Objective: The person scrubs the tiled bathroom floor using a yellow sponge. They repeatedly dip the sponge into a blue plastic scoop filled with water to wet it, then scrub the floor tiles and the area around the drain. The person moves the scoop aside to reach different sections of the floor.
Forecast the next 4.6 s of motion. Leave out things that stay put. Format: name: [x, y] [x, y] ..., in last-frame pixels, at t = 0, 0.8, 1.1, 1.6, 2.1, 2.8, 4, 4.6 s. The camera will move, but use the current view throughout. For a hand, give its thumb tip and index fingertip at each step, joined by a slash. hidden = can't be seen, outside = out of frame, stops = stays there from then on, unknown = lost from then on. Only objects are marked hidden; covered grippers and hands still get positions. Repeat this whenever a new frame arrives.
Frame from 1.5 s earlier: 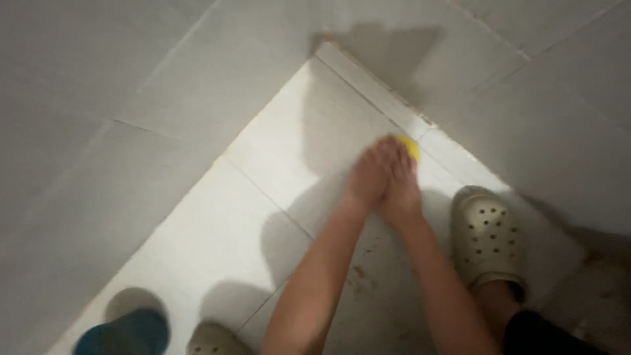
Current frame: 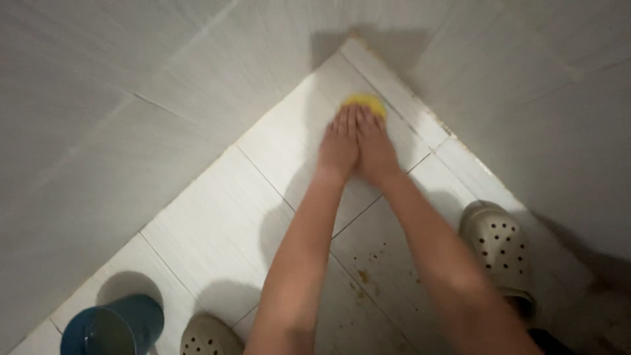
round yellow sponge: [364, 111] [417, 128] [410, 137] [352, 214] [332, 193] [302, 180] [276, 187] [350, 144]
left hand: [355, 133]/[354, 109] [411, 160]/[410, 135] [400, 159]/[400, 133] [320, 231]/[312, 206] [335, 222]/[334, 193] [311, 202]/[304, 180] [284, 208]/[278, 186] [354, 168]/[353, 144]
right hand: [344, 154]/[347, 112] [393, 160]/[394, 128] [399, 177]/[399, 137] [378, 204]/[379, 188] [341, 217]/[334, 190] [319, 197]/[304, 176] [287, 211]/[274, 187] [358, 191]/[352, 146]

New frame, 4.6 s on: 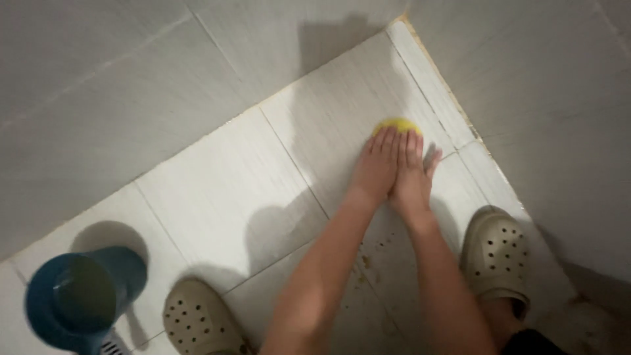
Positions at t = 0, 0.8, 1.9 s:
round yellow sponge: [397, 134] [407, 188] [339, 208]
left hand: [397, 158]/[399, 135] [407, 214]/[415, 194] [336, 235]/[338, 212]
right hand: [394, 181]/[401, 135] [395, 221]/[415, 193] [343, 227]/[342, 210]

